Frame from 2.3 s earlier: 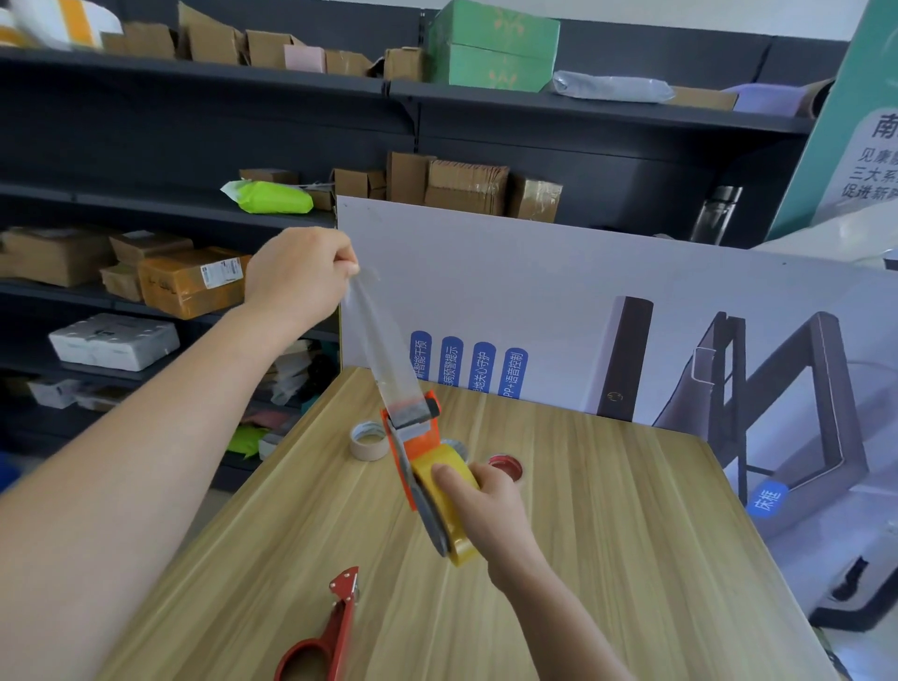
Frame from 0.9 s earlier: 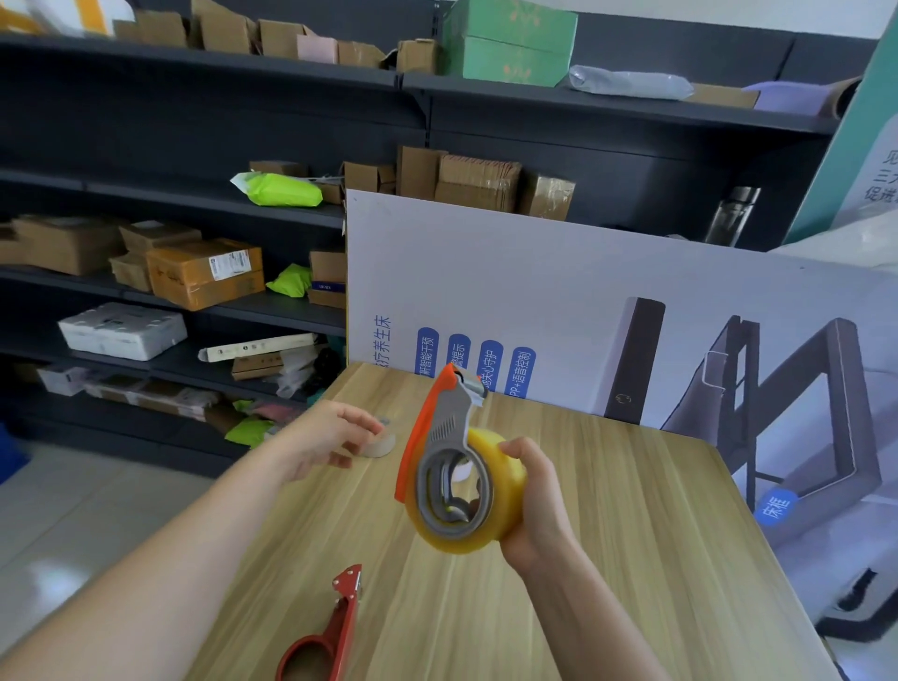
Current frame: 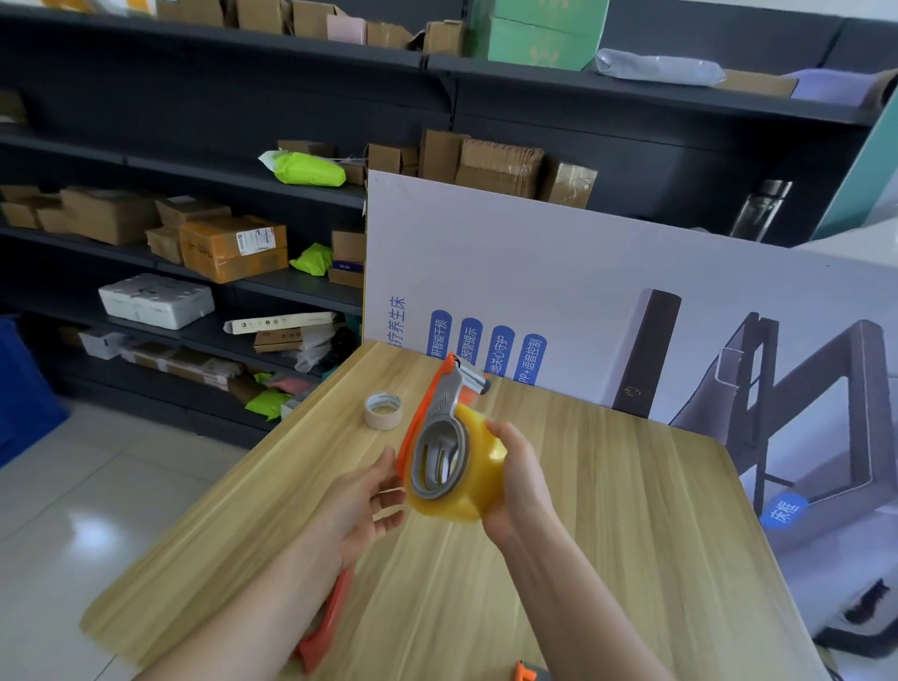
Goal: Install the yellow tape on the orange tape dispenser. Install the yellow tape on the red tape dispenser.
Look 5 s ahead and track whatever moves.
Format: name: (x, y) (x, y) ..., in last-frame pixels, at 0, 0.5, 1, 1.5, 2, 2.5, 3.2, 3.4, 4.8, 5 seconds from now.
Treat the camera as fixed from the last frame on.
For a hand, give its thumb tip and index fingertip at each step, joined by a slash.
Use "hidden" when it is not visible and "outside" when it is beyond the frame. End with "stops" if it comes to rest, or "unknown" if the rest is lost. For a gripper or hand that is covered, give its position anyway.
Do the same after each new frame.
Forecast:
orange and grey tape dispenser with yellow tape: (450, 449) (452, 504) (421, 599) outside outside outside (425, 664) stops
yellow tape roll: hidden outside outside outside outside outside outside outside (719, 575) (692, 547)
left hand: (400, 450)/(411, 470) (409, 539)/(417, 544) (382, 656)/(389, 647) outside outside outside (499, 674)/(501, 639) (558, 675)/(564, 661) (680, 542)/(698, 523) (664, 524)/(671, 508)
right hand: (476, 420)/(461, 429) (475, 479)/(465, 482) (426, 575)/(426, 580) (413, 660)/(409, 673) (406, 673)/outside outside/(441, 667) outside outside (743, 573)/(722, 568) (726, 528)/(688, 526)

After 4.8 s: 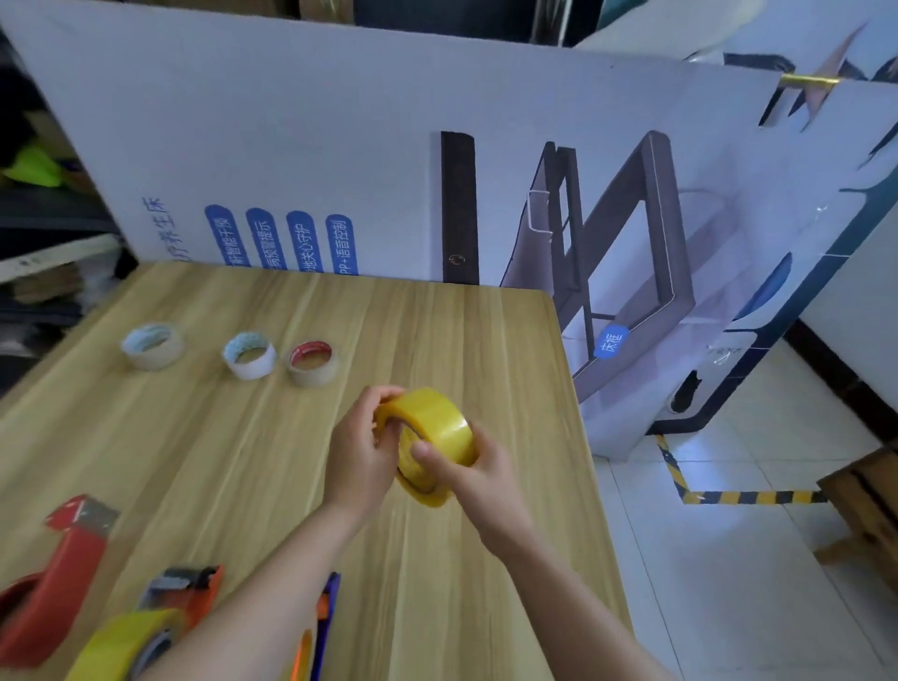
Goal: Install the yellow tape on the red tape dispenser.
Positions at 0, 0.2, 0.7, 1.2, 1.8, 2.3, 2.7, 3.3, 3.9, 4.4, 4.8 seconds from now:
yellow tape roll: (425, 445) (376, 432) (176, 413) outside outside outside outside outside outside outside outside
left hand: (396, 421)/(407, 398) (359, 411)/(363, 393) (164, 411)/(197, 385) outside outside outside outside outside outside outside outside
right hand: (412, 448)/(426, 438) (368, 412)/(357, 413) (112, 412)/(95, 391) outside outside outside outside outside outside outside outside

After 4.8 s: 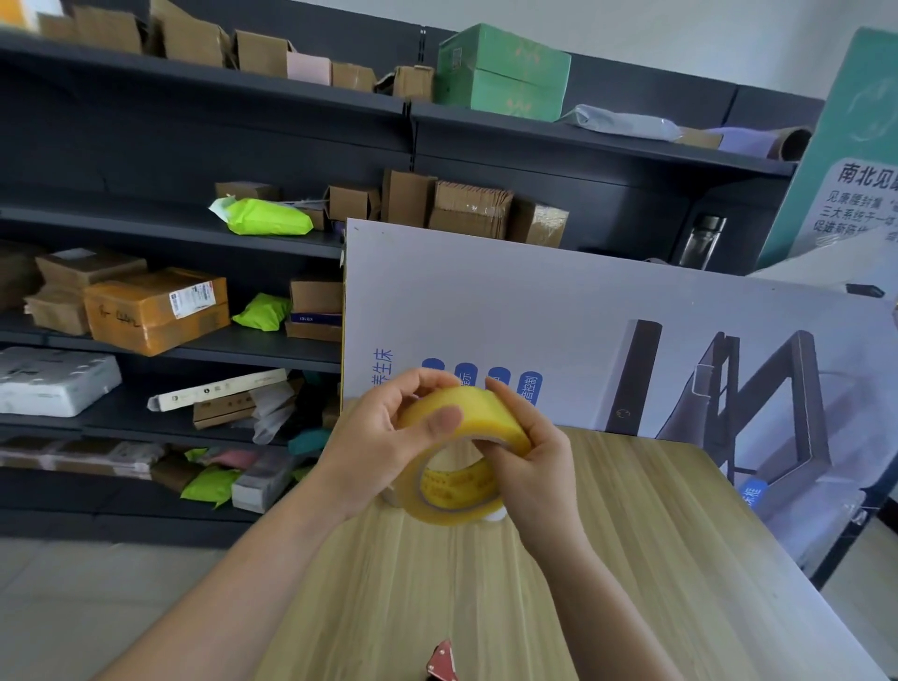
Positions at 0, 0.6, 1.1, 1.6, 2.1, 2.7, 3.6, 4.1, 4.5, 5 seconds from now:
yellow tape roll: (459, 455) (458, 465) (443, 455) (458, 428) (460, 451) (459, 446) (452, 460) (452, 514) (448, 572) outside
left hand: (470, 413)/(467, 387) (464, 411)/(466, 398) (426, 397)/(449, 382) (434, 393)/(438, 383) (430, 379)/(432, 396) (426, 389)/(420, 400) (447, 420)/(440, 377) (403, 434)/(459, 428) (432, 508)/(440, 521) (398, 612)/(402, 622)
right hand: (476, 437)/(484, 381) (487, 449)/(475, 386) (469, 429)/(452, 440) (467, 441)/(465, 419) (467, 437)/(460, 423) (456, 451)/(463, 422) (456, 440)/(445, 424) (479, 435)/(468, 445) (460, 477)/(448, 499) (418, 639)/(426, 610)

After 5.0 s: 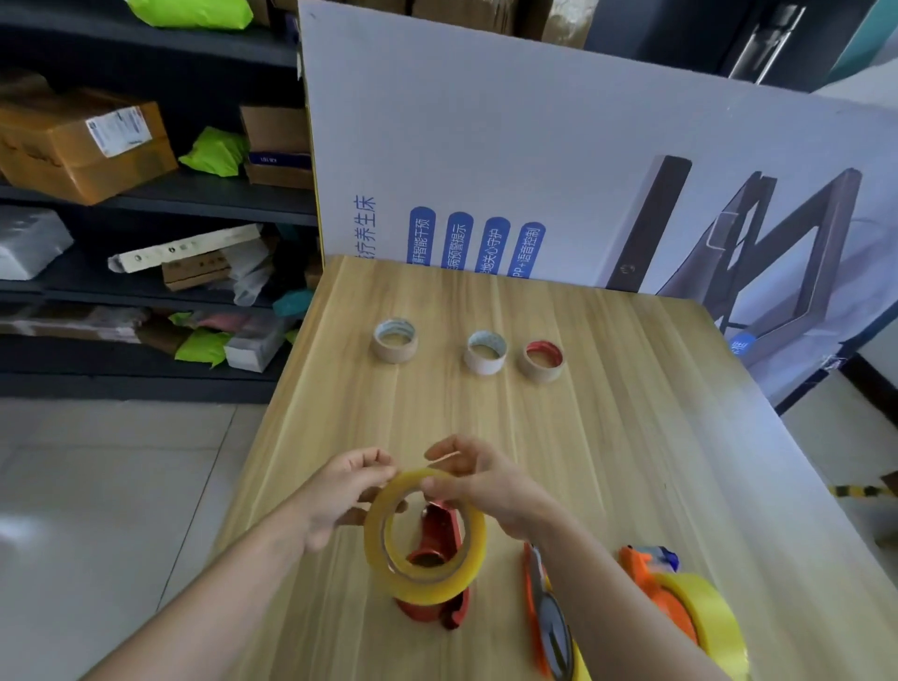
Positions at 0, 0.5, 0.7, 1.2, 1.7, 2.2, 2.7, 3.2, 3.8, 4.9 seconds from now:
yellow tape roll: (425, 536) (407, 588) (409, 592) (411, 577) (430, 582) (432, 587) (426, 482) (431, 384) (450, 354) (437, 374)
red tape dispenser: (438, 562) (438, 562) (438, 555) (447, 546) (454, 539) (441, 542) (454, 417) (458, 317) (488, 267) (446, 289)
left hand: (397, 465)/(401, 474) (399, 541)/(392, 527) (404, 546)/(395, 533) (415, 533)/(407, 523) (431, 540)/(419, 531) (428, 547)/(413, 517) (430, 485)/(440, 473) (456, 401)/(447, 357) (431, 356)/(442, 282) (372, 179)/(369, 193)
right hand: (417, 487)/(425, 463) (444, 507)/(460, 503) (450, 535)/(454, 546) (458, 526)/(458, 533) (461, 516)/(450, 521) (453, 557)/(460, 535) (443, 469)/(453, 435) (452, 365)/(433, 373) (440, 331)/(414, 322) (423, 404)/(400, 364)

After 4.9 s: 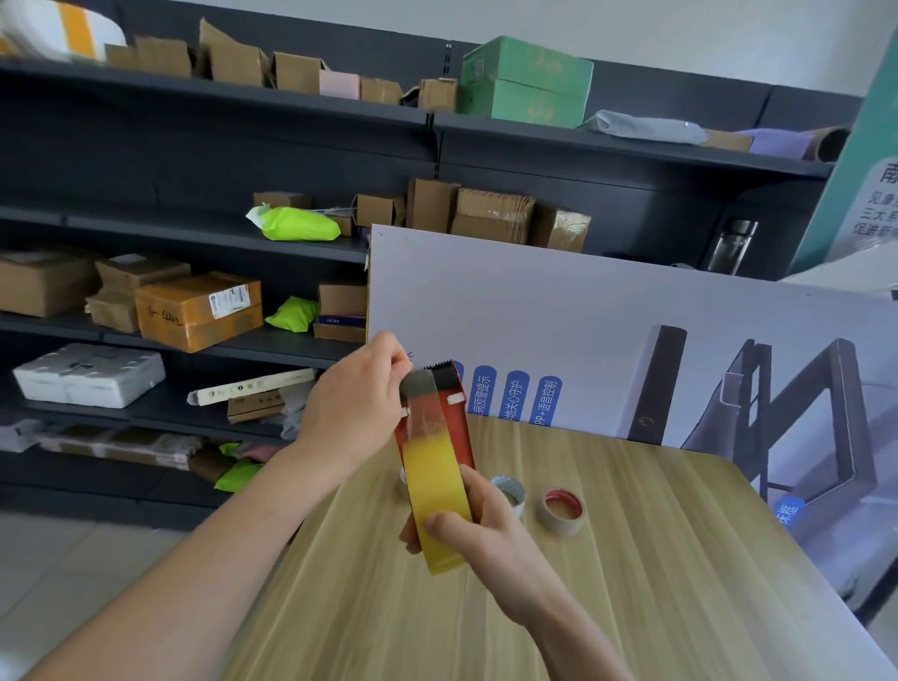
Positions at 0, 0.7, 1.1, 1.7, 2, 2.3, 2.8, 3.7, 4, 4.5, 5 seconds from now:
yellow tape roll: (438, 500) (449, 491) (449, 479) (455, 489) (460, 490) (465, 489) (457, 500) (452, 505) (444, 509) (442, 506) (436, 508)
red tape dispenser: (434, 435) (435, 431) (437, 418) (437, 430) (437, 429) (447, 432) (437, 439) (433, 445) (422, 449) stops
left hand: (402, 353)/(400, 361) (409, 330)/(414, 339) (397, 308)/(403, 324) (423, 313)/(421, 330) (432, 316)/(431, 330) (416, 322)/(414, 337) (420, 328)/(421, 343) (384, 338)/(404, 362) (431, 374)/(411, 387) (405, 366)/(407, 368) (381, 398)/(389, 391)
right hand: (424, 523)/(411, 490) (428, 463)/(425, 486) (433, 474)/(428, 472) (440, 456)/(432, 482) (444, 461)/(437, 483) (451, 464)/(442, 485) (437, 479)/(433, 489) (440, 487)/(430, 500) (429, 492)/(421, 504) (428, 489)/(421, 502) (421, 487)/(415, 500)

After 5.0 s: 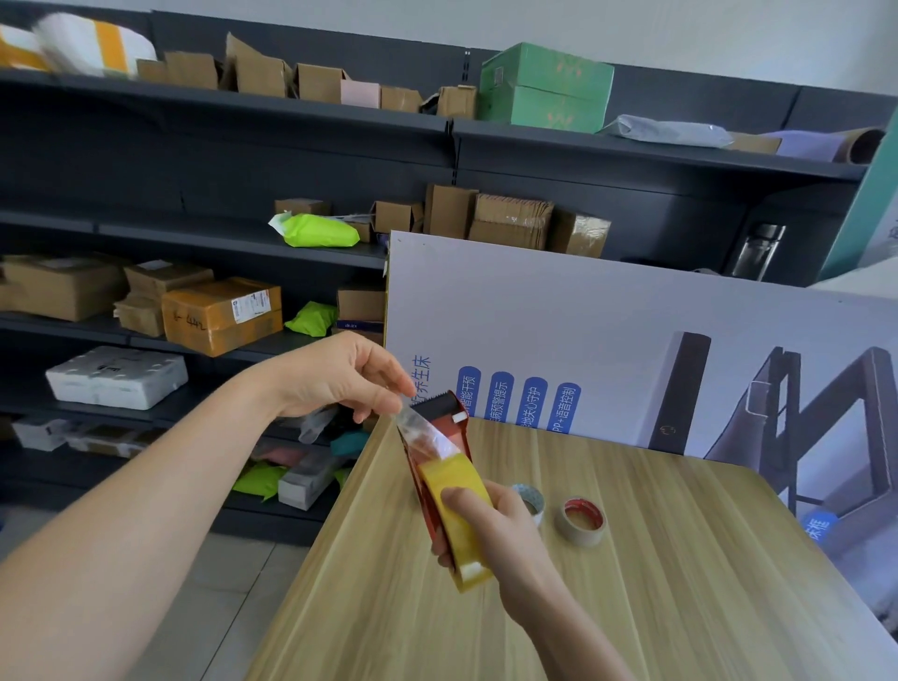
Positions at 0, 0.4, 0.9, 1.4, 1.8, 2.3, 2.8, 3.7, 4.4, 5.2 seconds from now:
yellow tape roll: (459, 518) (453, 518) (467, 515) (471, 502) (469, 512) (474, 515) (485, 511) (476, 501) (467, 522) (477, 508)
red tape dispenser: (439, 456) (424, 456) (437, 452) (458, 440) (457, 445) (457, 451) (459, 444) (450, 440) (440, 463) (446, 449)
left hand: (404, 407)/(412, 399) (438, 384)/(436, 387) (439, 377)/(421, 375) (457, 376)/(436, 390) (469, 376)/(440, 392) (506, 375)/(473, 369) (496, 367)/(465, 347) (427, 343)/(412, 352) (417, 331)/(400, 340) (394, 311)/(377, 324)
right hand: (444, 497)/(437, 510) (437, 498)/(431, 513) (451, 485)/(447, 510) (464, 485)/(449, 493) (465, 458)/(442, 507) (463, 472)/(449, 498) (471, 472)/(460, 491) (465, 482)/(455, 492) (458, 473)/(449, 514) (466, 487)/(453, 502)

